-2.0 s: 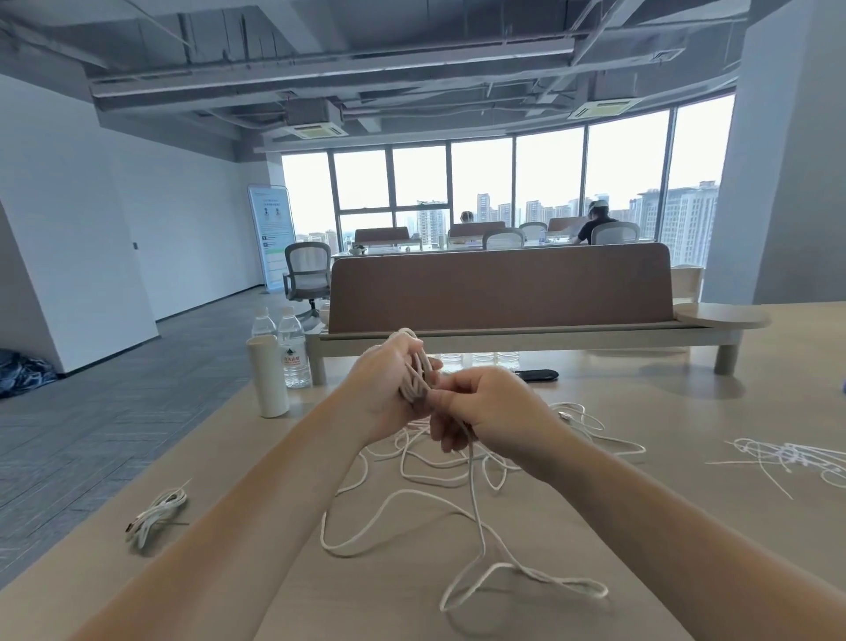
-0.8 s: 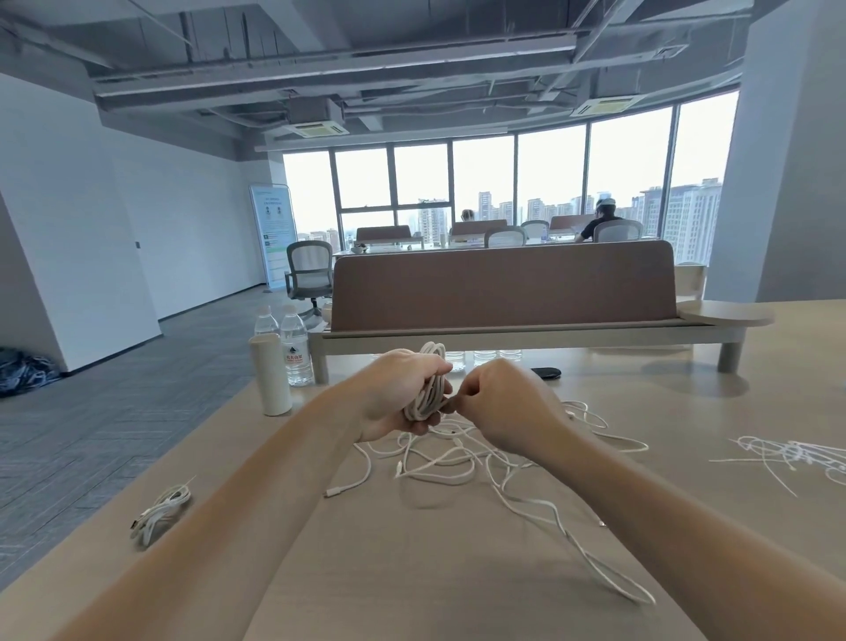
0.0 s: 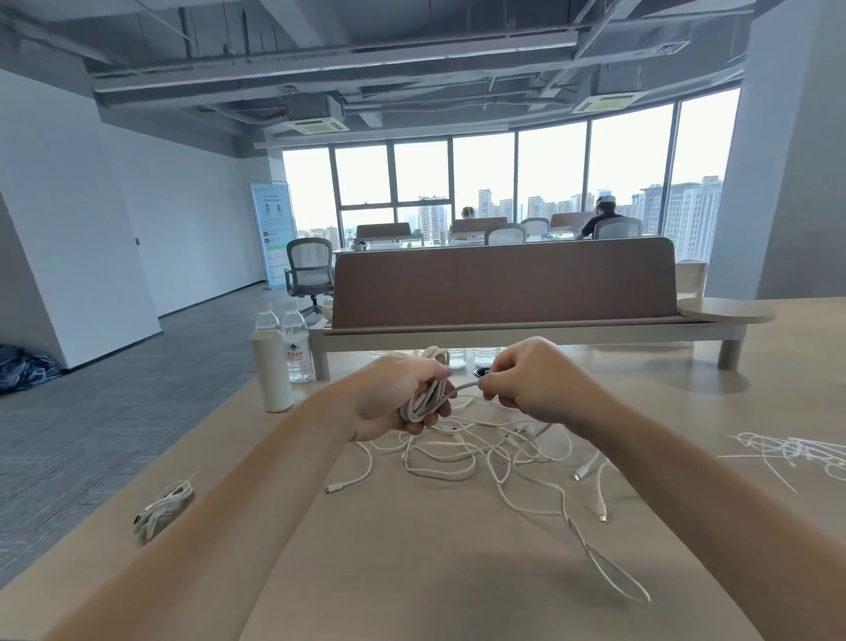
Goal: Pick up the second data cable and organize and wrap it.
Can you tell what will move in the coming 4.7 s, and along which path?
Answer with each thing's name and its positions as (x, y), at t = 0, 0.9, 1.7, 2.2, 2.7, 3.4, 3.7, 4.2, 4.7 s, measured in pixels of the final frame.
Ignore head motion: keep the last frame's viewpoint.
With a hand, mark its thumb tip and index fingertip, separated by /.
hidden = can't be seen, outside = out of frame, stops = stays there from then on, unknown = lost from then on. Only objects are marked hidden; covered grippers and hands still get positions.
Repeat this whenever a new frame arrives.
white data cable: (428, 391) (398, 354) (439, 386) (430, 393) (406, 354) (406, 335) (402, 342) (421, 363) (417, 361)
left hand: (446, 373)/(452, 397) (413, 334)/(419, 350) (440, 323)/(471, 379) (444, 343)/(461, 370) (411, 316)/(434, 346) (410, 294)/(440, 326) (407, 303)/(435, 335) (435, 327)/(449, 363) (434, 326)/(440, 362)
right hand: (482, 384)/(491, 401) (494, 376)/(497, 388) (453, 346)/(443, 362) (444, 374)/(429, 387) (443, 396)/(443, 413) (451, 450)/(461, 472) (451, 396)/(464, 420) (448, 368)/(466, 393) (447, 373)/(456, 395)

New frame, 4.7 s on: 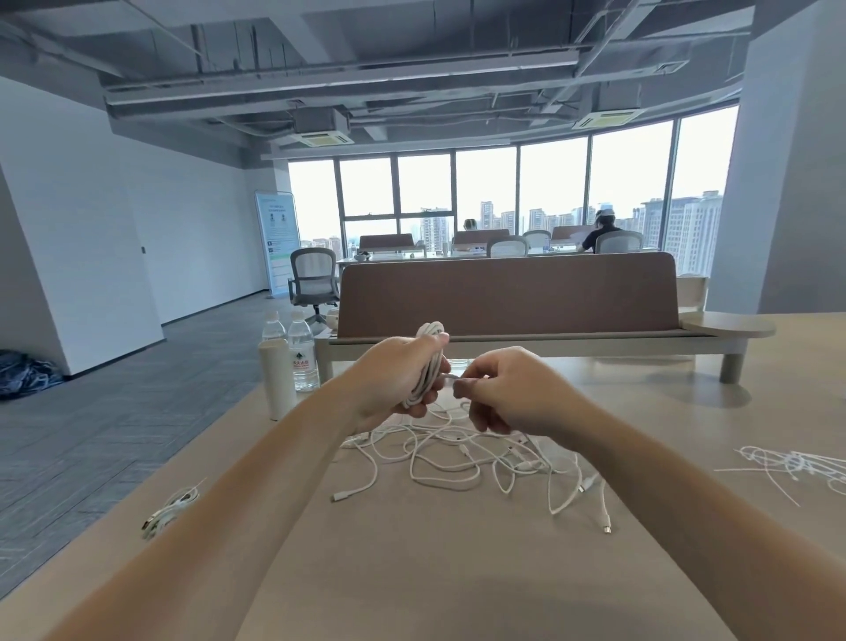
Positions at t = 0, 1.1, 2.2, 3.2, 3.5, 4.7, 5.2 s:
white data cable: (426, 370) (428, 380) (443, 401) (439, 397) (442, 397) (439, 403) (403, 374)
left hand: (443, 337)/(448, 372) (440, 340)/(451, 377) (451, 334)/(473, 389) (445, 335)/(464, 383) (445, 333)/(464, 390) (449, 374)/(456, 381) (404, 348)/(424, 369)
right hand: (455, 382)/(463, 404) (494, 366)/(493, 378) (451, 359)/(453, 365) (459, 378)/(456, 375) (467, 365)/(466, 365) (444, 393)/(456, 366) (447, 409)/(460, 435)

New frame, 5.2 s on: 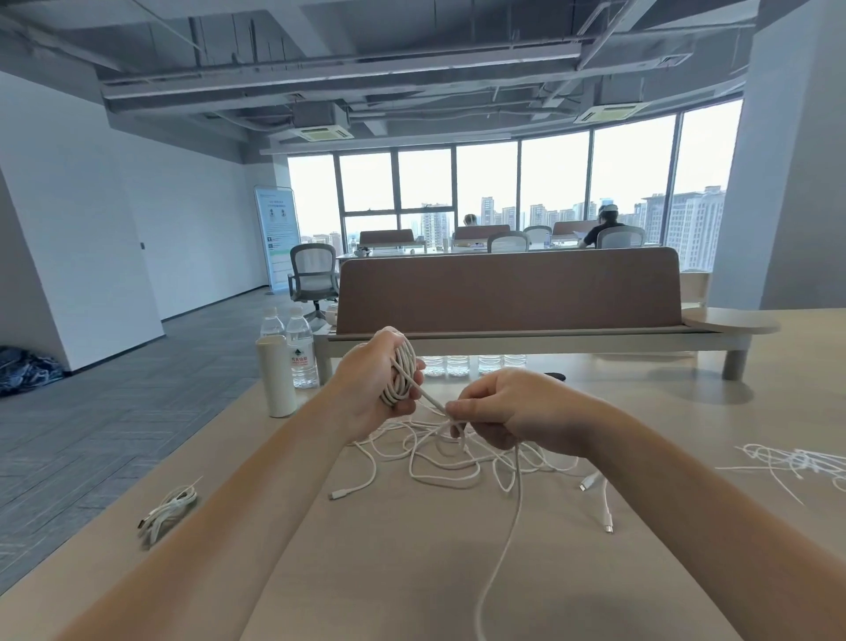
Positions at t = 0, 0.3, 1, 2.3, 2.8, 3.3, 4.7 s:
white data cable: (402, 371) (403, 366) (419, 371) (415, 341) (404, 343) (407, 348) (429, 371)
left hand: (403, 345)/(423, 367) (405, 339)/(427, 364) (428, 350)/(443, 358) (418, 328)/(444, 340) (407, 326)/(430, 338) (413, 341)/(436, 347) (446, 370)/(456, 381)
right hand: (446, 408)/(460, 435) (449, 421)/(447, 430) (429, 410)/(443, 432) (433, 419)/(448, 408) (437, 392)/(445, 400) (424, 382)/(433, 412) (453, 368)/(464, 385)

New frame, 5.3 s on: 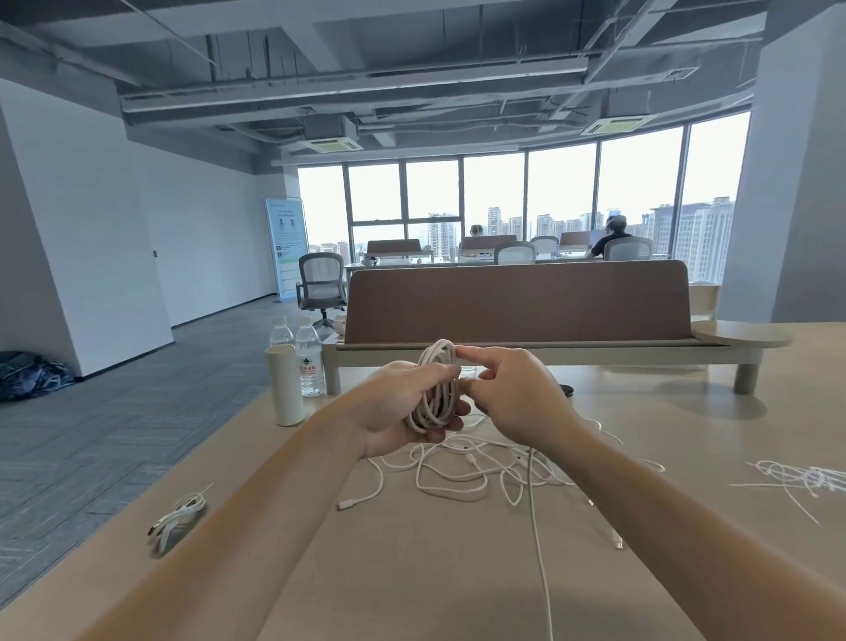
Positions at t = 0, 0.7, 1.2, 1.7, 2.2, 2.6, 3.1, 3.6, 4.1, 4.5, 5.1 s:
white data cable: (436, 387) (397, 372) (437, 405) (440, 406) (428, 392) (420, 384) (401, 369) (435, 403) (407, 400) (432, 415) (441, 423)
left hand: (459, 370)/(468, 396) (409, 327)/(417, 371) (459, 359)/(461, 400) (450, 345)/(468, 401) (435, 349)/(449, 384) (432, 365)/(443, 377) (412, 353)/(432, 367) (459, 384)/(456, 405) (433, 372)/(431, 402) (458, 379)/(459, 417) (463, 375)/(465, 428)
right hand: (464, 375)/(443, 341) (489, 426)/(491, 433) (476, 360)/(461, 369) (446, 362)/(460, 379) (445, 393)/(446, 389) (443, 405)/(445, 408) (464, 447)/(458, 464) (452, 419)/(474, 437) (487, 421)/(490, 428) (493, 381)/(493, 390) (476, 373)/(478, 388)

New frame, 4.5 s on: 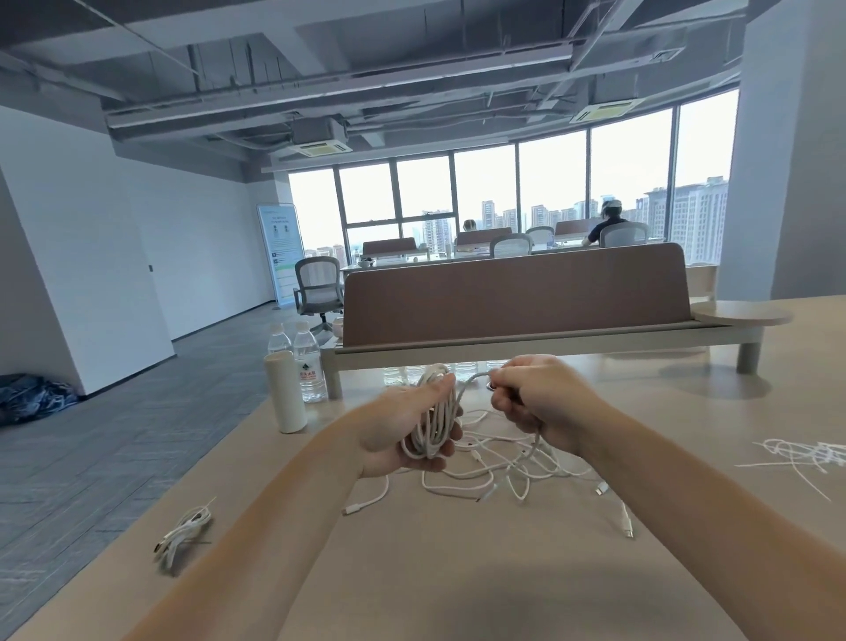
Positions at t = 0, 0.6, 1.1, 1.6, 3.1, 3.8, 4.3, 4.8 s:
white data cable: (432, 415) (442, 422) (445, 420) (442, 423) (410, 392) (439, 414) (444, 420) (477, 436)
left hand: (456, 376)/(460, 415) (461, 372)/(466, 425) (467, 373)/(469, 421) (457, 366)/(468, 418) (415, 396)/(437, 395) (447, 424)/(472, 430) (451, 430)/(471, 433) (488, 445)/(506, 446)
right hand: (492, 376)/(493, 385) (474, 369)/(477, 384) (482, 363)/(483, 375) (464, 380)/(465, 382) (461, 432)/(461, 435) (454, 416)/(471, 403) (453, 421)/(452, 406) (490, 433)/(487, 425)

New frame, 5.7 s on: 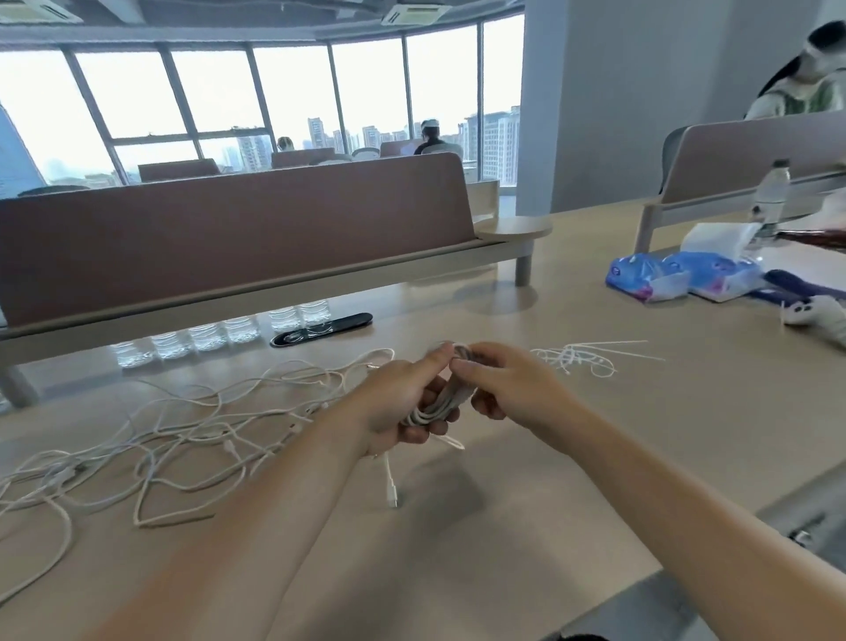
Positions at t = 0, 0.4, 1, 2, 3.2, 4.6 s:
white data cable: (442, 391) (499, 373) (502, 369) (477, 348) (147, 367) (171, 372)
white twist tie: hidden hidden hidden (541, 303) (179, 355) (188, 371)
left hand: (452, 341)/(461, 395) (507, 336)/(510, 383) (511, 334)/(517, 379) (486, 308)/(494, 358) (134, 326)/(178, 368) (172, 332)/(198, 370)
right hand: (453, 367)/(456, 380) (562, 370)/(556, 377) (553, 371)/(543, 374) (553, 310)/(544, 313) (193, 357)/(197, 365) (190, 365)/(186, 370)

